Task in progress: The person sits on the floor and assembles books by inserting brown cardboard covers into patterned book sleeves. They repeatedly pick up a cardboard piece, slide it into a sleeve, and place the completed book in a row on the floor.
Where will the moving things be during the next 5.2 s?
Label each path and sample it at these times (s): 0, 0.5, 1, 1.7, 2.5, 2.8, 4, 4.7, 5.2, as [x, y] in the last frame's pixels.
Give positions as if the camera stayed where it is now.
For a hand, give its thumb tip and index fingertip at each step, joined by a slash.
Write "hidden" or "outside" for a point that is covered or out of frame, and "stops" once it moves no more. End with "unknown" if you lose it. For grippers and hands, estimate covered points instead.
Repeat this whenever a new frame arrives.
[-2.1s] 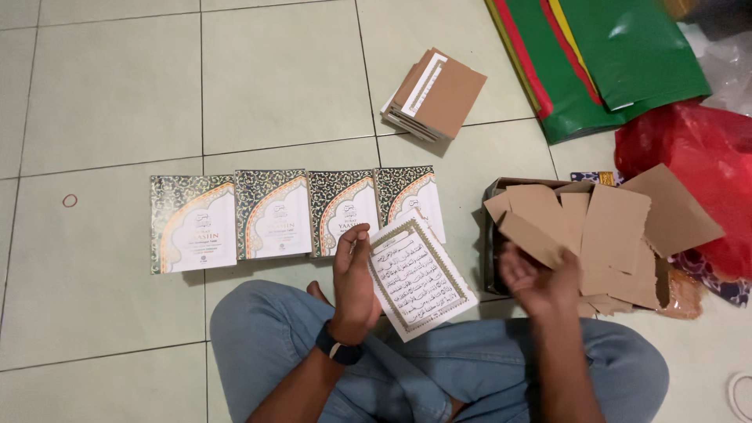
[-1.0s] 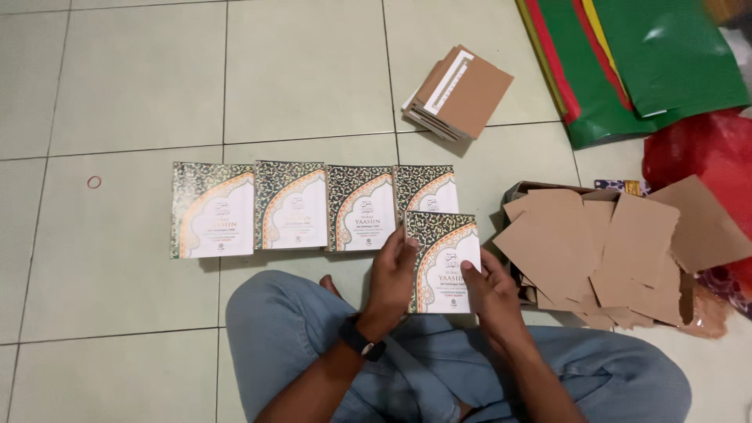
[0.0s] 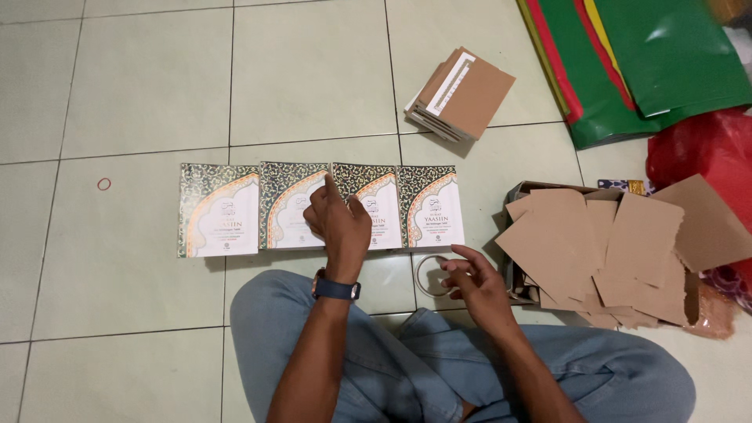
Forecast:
left hand: [354, 209]/[329, 185] [365, 210]/[337, 183] [349, 209]/[331, 190] [362, 212]/[309, 184] [251, 244]/[271, 235] [252, 240]/[279, 234] [243, 238]/[267, 233] [240, 233]/[270, 236] [309, 265]/[320, 268]
right hand: [453, 271]/[455, 254] [450, 265]/[457, 245] [459, 215]/[455, 210] [439, 185]/[452, 165] [252, 140]/[280, 154] [259, 146]/[282, 161] [233, 147]/[281, 174] [235, 140]/[287, 169] [255, 138]/[298, 166]

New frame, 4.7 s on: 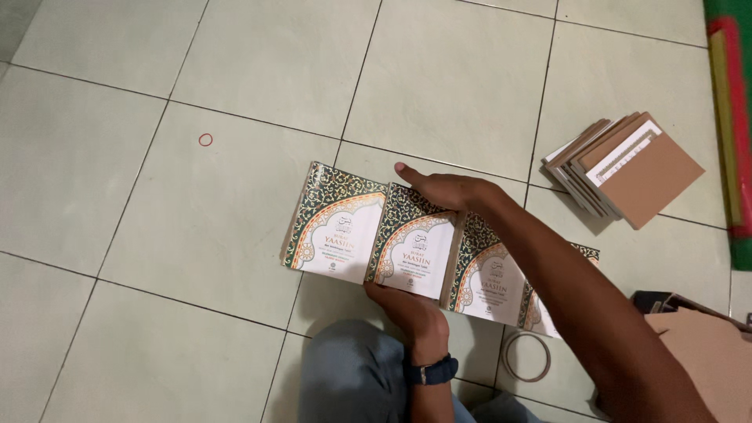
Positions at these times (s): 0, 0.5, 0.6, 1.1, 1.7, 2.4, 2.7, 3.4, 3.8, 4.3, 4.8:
left hand: [359, 263]/[373, 262] [404, 307]/[405, 305] [411, 318]/[418, 307] [433, 308]/[435, 297] [478, 307]/[447, 288] [475, 312]/[467, 305] [521, 339]/[505, 345] [569, 336]/[547, 304] [571, 335]/[556, 311] [551, 345]/[531, 317] [545, 356]/[520, 311]
right hand: [397, 166]/[417, 197] [410, 163]/[425, 194] [430, 173]/[442, 197] [446, 173]/[452, 188] [455, 179]/[453, 214] [488, 179]/[480, 208] [579, 217]/[551, 239] [575, 224]/[550, 248] [567, 225]/[553, 249] [557, 218]/[557, 251] [567, 214]/[556, 239]

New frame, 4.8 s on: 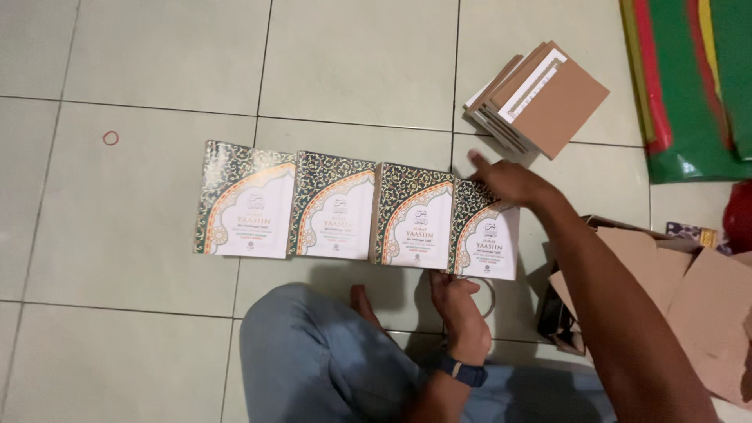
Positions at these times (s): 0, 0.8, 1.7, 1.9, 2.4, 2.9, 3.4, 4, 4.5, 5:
patterned Yaasiin booklet: [552, 101] [552, 101] [552, 101] [552, 101] [552, 101] [552, 101] [552, 101] [552, 101] [552, 101] [558, 120]
left hand: [474, 298]/[451, 260] [180, 193]/[226, 199] [196, 192]/[232, 208] [193, 192]/[232, 210] [212, 205]/[232, 215] [210, 200]/[230, 208] [200, 209]/[225, 213] [203, 208]/[225, 213] [180, 198]/[205, 197] [173, 160]/[183, 143]
right hand: [477, 158]/[478, 185] [530, 221]/[495, 238] [531, 215]/[487, 233] [537, 216]/[485, 236] [517, 218]/[478, 233] [531, 222]/[480, 238] [532, 231]/[485, 252] [536, 233]/[486, 246] [525, 183]/[559, 170] [544, 173]/[555, 138]

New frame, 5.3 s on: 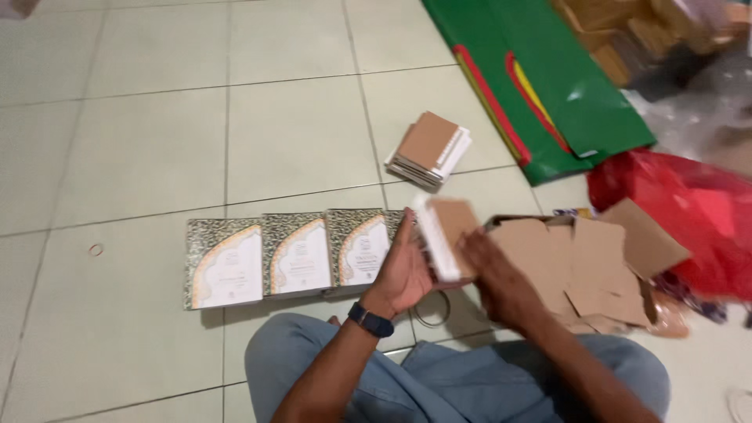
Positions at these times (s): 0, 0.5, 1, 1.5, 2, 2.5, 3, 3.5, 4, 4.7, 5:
patterned Yaasiin booklet: [448, 239] [509, 283] [490, 288] [473, 266] [461, 275] [500, 281] [483, 287] [475, 280] [466, 270] [440, 266] [482, 269]
brown cardboard sheet: hidden [522, 288] [515, 303] [526, 290] [562, 285] stops
brown cardboard sheet: hidden hidden hidden hidden hidden hidden [495, 295] [514, 294] [532, 290] [592, 270] [592, 270]
left hand: [415, 213]/[442, 235] [515, 286]/[520, 301] [478, 267]/[483, 284] [433, 258]/[455, 259] [420, 253]/[441, 249] [446, 270]/[437, 262] [474, 296]/[474, 311] [461, 274]/[457, 269] [439, 267]/[440, 256] [405, 265]/[392, 260] [439, 263]/[409, 239]
right hand: [477, 279]/[461, 248] [521, 287]/[538, 276] [537, 266]/[525, 277] [565, 266]/[548, 274] [545, 289]/[525, 280] [510, 296]/[505, 284] [486, 301]/[493, 265] [522, 277]/[508, 280] [548, 271]/[538, 277] [483, 284]/[473, 274] [500, 296]/[497, 284]

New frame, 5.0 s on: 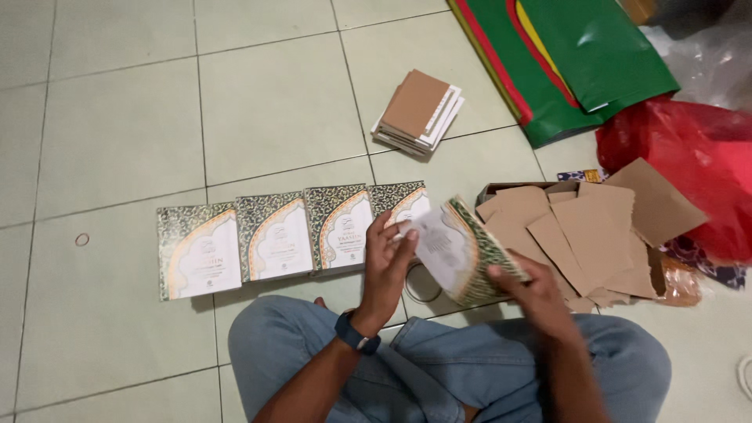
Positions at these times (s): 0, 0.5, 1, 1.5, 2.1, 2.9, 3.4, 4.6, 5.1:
patterned Yaasiin booklet: [464, 250] [452, 281] [404, 221] [396, 217] [394, 218] [406, 208] stops
patterned Yaasiin booklet: [419, 106] [419, 106] [419, 106] [419, 106] [419, 106] [421, 108] [428, 124] [447, 254] [450, 256]
left hand: [416, 246]/[387, 219] [441, 275]/[446, 264] [392, 241]/[384, 225] [389, 239]/[378, 222] [387, 242]/[375, 222] [390, 230]/[368, 209] [399, 210]/[393, 196] [446, 252]/[443, 253] [444, 259]/[443, 260]
right hand: [486, 277]/[483, 262] [489, 266]/[493, 259] [437, 227]/[446, 209] [427, 229]/[437, 211] [425, 231]/[435, 213] [413, 154]/[422, 114] [439, 154]/[434, 143] [507, 240]/[501, 245] [513, 235]/[504, 245]

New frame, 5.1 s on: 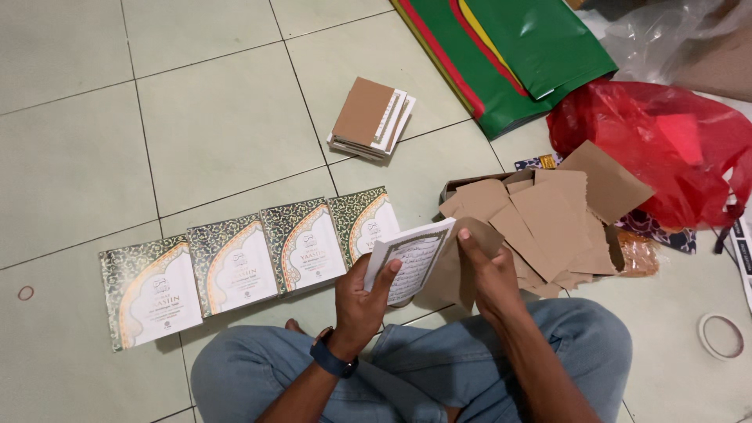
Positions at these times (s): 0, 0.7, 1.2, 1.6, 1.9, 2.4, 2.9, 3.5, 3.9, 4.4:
patterned Yaasiin booklet: [410, 261] [361, 246] [369, 243] [380, 249] [391, 266] [392, 258] [434, 263] [408, 269] stops
brown cardboard sheet: [461, 264] [496, 246] [485, 250] stops
brown cardboard sheet: hidden hidden hidden hidden hidden hidden hidden [429, 276] [437, 281] [456, 268]
left hand: [396, 270]/[398, 270] [337, 259]/[333, 238] [347, 246]/[340, 229] [362, 245]/[358, 227] [376, 258]/[379, 243] [372, 250]/[365, 240] [383, 262]/[403, 305] [411, 273]/[417, 293] [399, 269]/[411, 288] [397, 266]/[403, 272]
right hand: [463, 236]/[458, 245] [513, 236]/[513, 251] [421, 341]/[423, 344] unknown

